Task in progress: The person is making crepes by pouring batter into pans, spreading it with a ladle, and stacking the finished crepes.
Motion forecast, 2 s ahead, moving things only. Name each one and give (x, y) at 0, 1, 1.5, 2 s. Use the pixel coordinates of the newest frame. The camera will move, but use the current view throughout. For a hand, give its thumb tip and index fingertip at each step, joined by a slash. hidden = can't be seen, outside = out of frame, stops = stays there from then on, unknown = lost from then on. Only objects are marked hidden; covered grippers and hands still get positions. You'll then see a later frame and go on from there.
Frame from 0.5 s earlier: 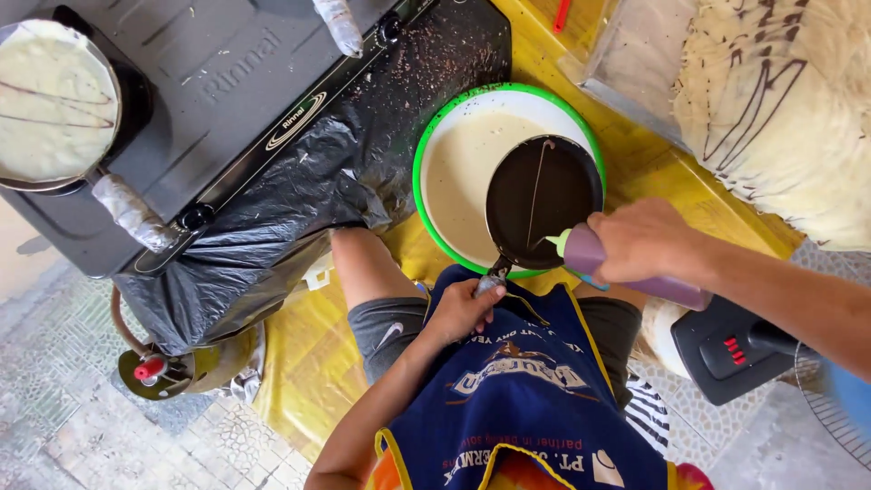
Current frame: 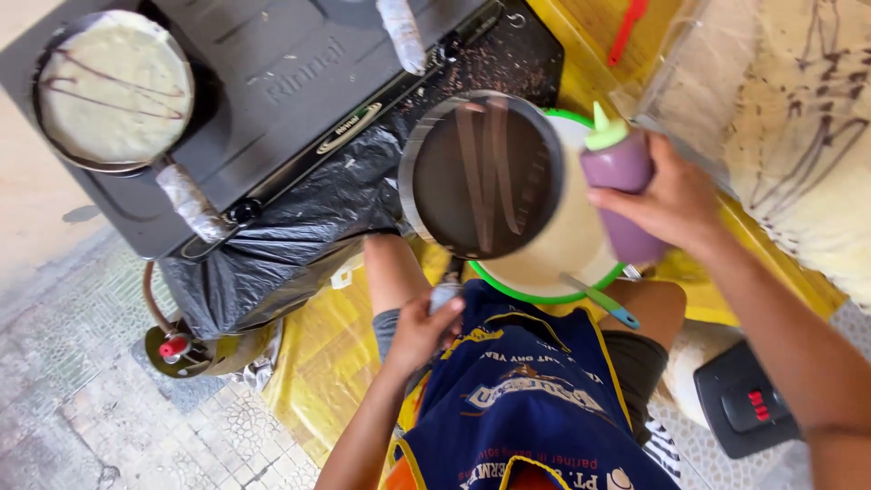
black frying pan with chocolate drizzle: (482, 177) (276, 63) outside hidden
purple squeeze bottle with green cap: (622, 191) (417, 107) stops
left hand: (458, 301)/(454, 313) (306, 162)/(323, 173) (723, 72)/(734, 48) (780, 18)/(777, 27)
right hand: (583, 201)/(626, 145) (456, 134)/(499, 83) (822, 55)/(829, 50) (851, 9)/(843, 15)

